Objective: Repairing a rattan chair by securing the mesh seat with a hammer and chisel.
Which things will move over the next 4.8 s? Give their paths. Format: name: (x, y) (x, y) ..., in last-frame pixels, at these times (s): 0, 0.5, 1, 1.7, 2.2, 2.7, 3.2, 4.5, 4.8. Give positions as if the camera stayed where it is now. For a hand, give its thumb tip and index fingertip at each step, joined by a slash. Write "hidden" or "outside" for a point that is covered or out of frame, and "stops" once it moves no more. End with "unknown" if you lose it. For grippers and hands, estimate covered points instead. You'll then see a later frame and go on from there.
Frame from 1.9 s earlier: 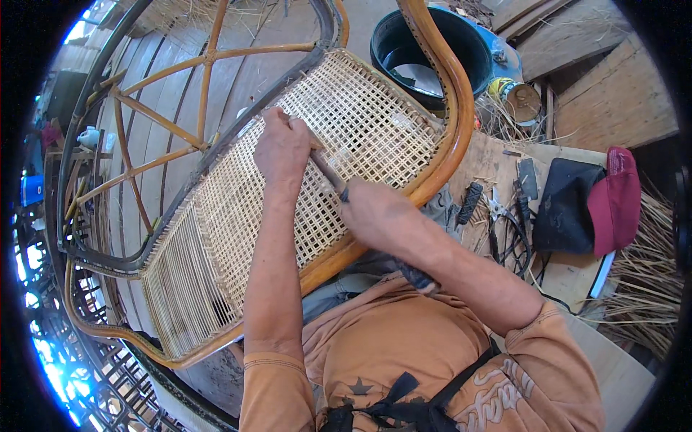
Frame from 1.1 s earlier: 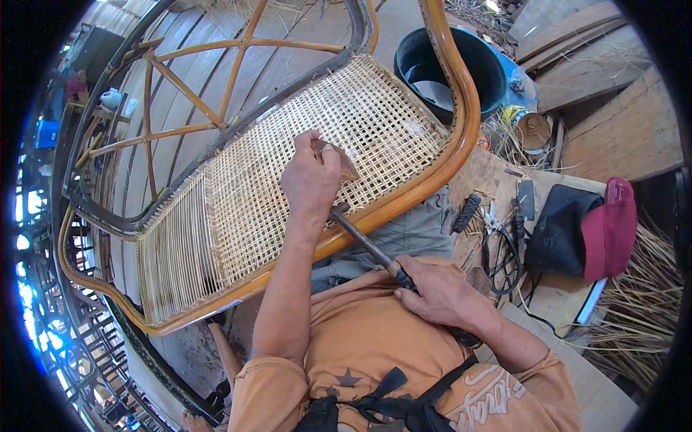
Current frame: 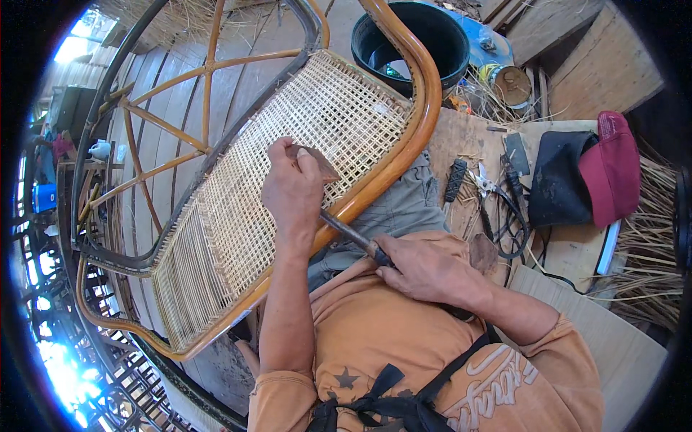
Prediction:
hammer with black-wrapped handle: (373, 249) (382, 234) (366, 233) (347, 210) (346, 215) (343, 209) (339, 207) (332, 194) (325, 195)
flat brown wedge chisel: (321, 165) (328, 166) (304, 148) (312, 143) (309, 144) (309, 145) (298, 135) (271, 126) (275, 119)
left hand: (300, 152)/(288, 141) (310, 154)/(294, 141) (281, 137)/(272, 129) (290, 126)/(281, 121) (294, 130)/(283, 123) (290, 129)/(278, 122) (277, 121)/(267, 116) (248, 117)/(243, 114) (257, 110)/(249, 105)
right hand: (385, 269)/(386, 249) (388, 254)/(390, 233) (384, 259)/(375, 228) (359, 232)/(355, 208) (359, 238)/(356, 213) (353, 231)/(354, 210) (349, 233)/(350, 212) (341, 216)/(343, 199) (334, 215)/(337, 198)

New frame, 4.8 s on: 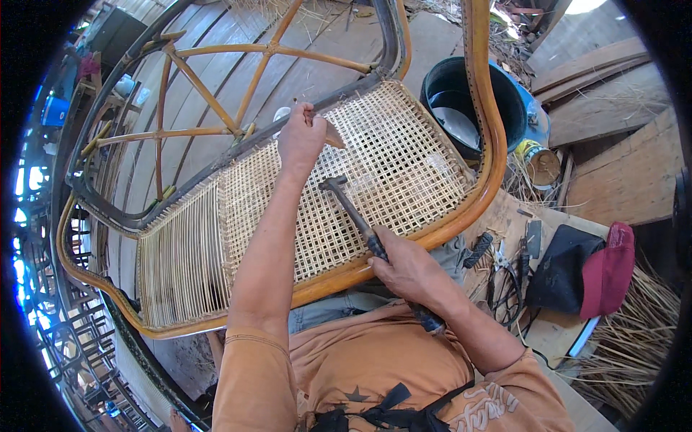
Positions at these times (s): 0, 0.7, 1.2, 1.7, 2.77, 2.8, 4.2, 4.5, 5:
hammer with black-wrapped handle: (370, 235) (364, 215) (357, 226) (361, 228) (369, 226) (368, 223) (347, 223) (342, 200) (349, 200)
flat brown wedge chisel: (331, 133) (347, 143) (349, 146) (344, 146) (332, 132) (336, 131) (334, 135) (337, 137) (329, 127)
left hand: (316, 117)/(308, 108) (335, 123)/(327, 113) (339, 128)/(329, 117) (329, 125)/(319, 113) (320, 115)/(313, 107) (324, 115)/(316, 107) (323, 120)/(316, 110) (328, 118)/(319, 109) (318, 108)/(310, 98)
right hand: (375, 259)/(379, 242) (370, 236)/(375, 223) (365, 240)/(368, 225) (366, 247)/(373, 235) (376, 245)/(377, 230) (374, 242)/(375, 228) (352, 245)/(357, 232) (347, 210)/(355, 203) (352, 215)/(359, 206)

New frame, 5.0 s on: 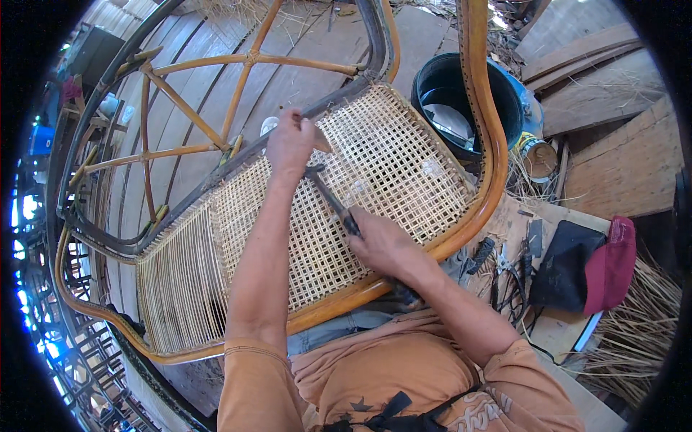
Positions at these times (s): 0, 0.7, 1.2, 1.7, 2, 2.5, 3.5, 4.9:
hammer with black-wrapped handle: (347, 218) (344, 201) (344, 209) (335, 202) (336, 197) (338, 197) (332, 180) (356, 262)
flat brown wedge chisel: (320, 139) (328, 146) (313, 129) (324, 135) (323, 134) (316, 124) (310, 109) (330, 164)
left hand: (306, 120)/(298, 110) (314, 126)/(305, 115) (300, 113)/(292, 104) (311, 115)/(301, 108) (311, 114)/(302, 107) (303, 107)/(295, 101) (307, 104)/(298, 95) (314, 145)/(304, 138)
right hand: (351, 235)/(358, 224) (349, 216)/(354, 208) (351, 230)/(355, 215) (340, 219)/(343, 204) (339, 213)/(348, 206) (341, 215)/(345, 202) (335, 193)/(341, 184) (360, 281)/(366, 269)

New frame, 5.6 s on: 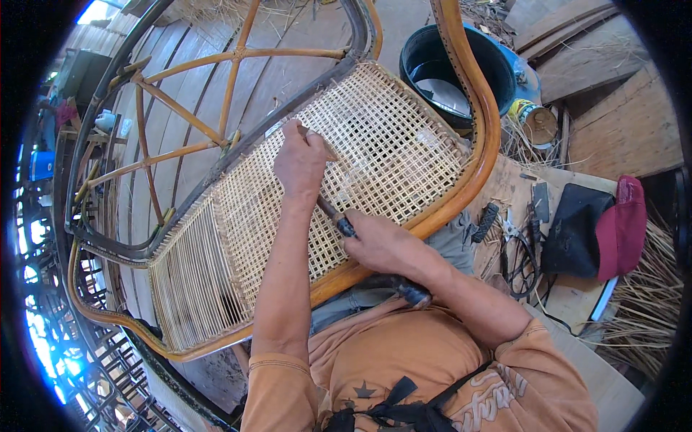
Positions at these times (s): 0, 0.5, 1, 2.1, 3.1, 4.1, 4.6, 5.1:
hammer with black-wrapped handle: (343, 222) (359, 234) (378, 262) (383, 270) (392, 281) (393, 278) (400, 272) (401, 276)
flat brown wedge chisel: (327, 149) (297, 139) (334, 168) (341, 176) (353, 196) (356, 194) stops
left hand: (310, 134)/(299, 124) (277, 131)/(265, 123) (313, 154)/(303, 144) (321, 160)/(307, 145) (330, 183)/(319, 168) (335, 181)/(323, 166) stops
right hand: (352, 235)/(359, 227) (364, 250)/(370, 238) (386, 286)/(387, 264) (395, 292)/(398, 269) (403, 304)/(408, 283) (403, 300)/(403, 280) (405, 295)/(405, 266) (409, 300)/(409, 278)

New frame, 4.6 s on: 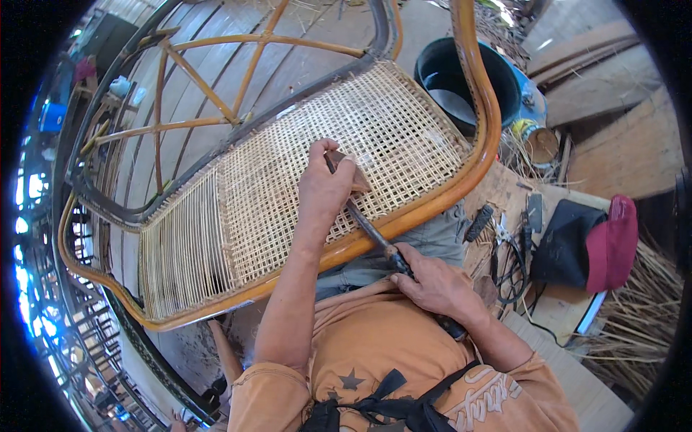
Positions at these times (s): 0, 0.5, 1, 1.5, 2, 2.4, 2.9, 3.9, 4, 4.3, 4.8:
hammer with black-wrapped handle: (393, 254) (393, 258) (388, 256) (400, 266) (399, 274) (403, 278) (418, 272) (395, 238) (393, 241) (396, 261) (399, 258)
flat brown wedge chisel: (356, 175) (361, 173) (365, 172) (368, 184) (370, 184) (370, 186) (368, 190) (356, 157) (356, 156) (363, 170) (343, 160)
left hand: (341, 159)/(332, 149) (344, 158)/(336, 145) (350, 154)/(338, 142) (354, 170)/(346, 155) (355, 171)/(346, 155) (357, 171)/(346, 155) (352, 176)/(345, 161) (347, 148)/(338, 135) (344, 145)/(335, 132) (351, 158)/(342, 145) (326, 149)/(319, 136)
right hand: (396, 277)/(398, 249) (399, 282)/(401, 261) (394, 283)/(392, 252) (407, 294)/(406, 267) (406, 299)/(404, 271) (412, 303)/(409, 274) (425, 296)/(424, 268) (398, 266)/(396, 241) (399, 267)/(397, 241) (407, 288)/(403, 259) (409, 287)/(406, 256)

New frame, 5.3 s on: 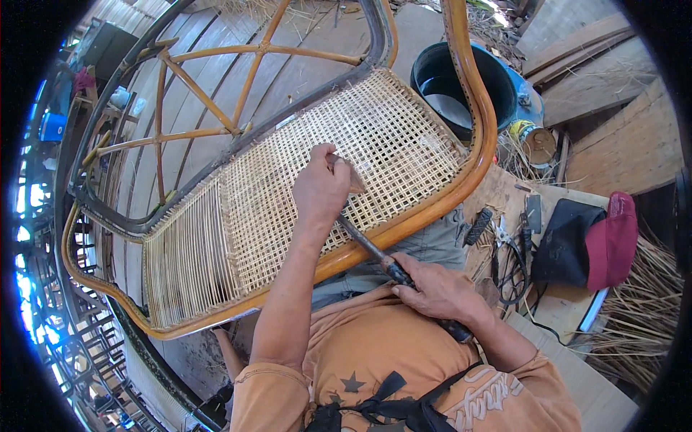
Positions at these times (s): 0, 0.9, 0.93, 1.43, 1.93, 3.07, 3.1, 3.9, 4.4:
hammer with black-wrapped handle: (388, 262) (384, 267) (384, 266) (387, 267) (382, 265) (397, 275) (396, 275) (405, 279) (452, 244)
flat brown wedge chisel: (351, 176) (337, 173) (331, 171) (338, 181) (348, 180) (353, 199) stops
left hand: (340, 162)/(331, 151) (322, 160)/(313, 149) (318, 160)/(309, 148) (321, 169)/(312, 156) (337, 170)/(327, 156) (343, 195)/(335, 178) (343, 197)/(334, 179) (345, 185)/(334, 170) (346, 186)/(336, 170)
right hand: (397, 289)/(394, 260) (393, 291)/(392, 267) (394, 292)/(393, 268) (396, 294)/(396, 269) (392, 291)/(393, 268) (407, 302)/(406, 276) (407, 302)/(406, 276) (416, 303)/(411, 279) (452, 260)/(443, 260)

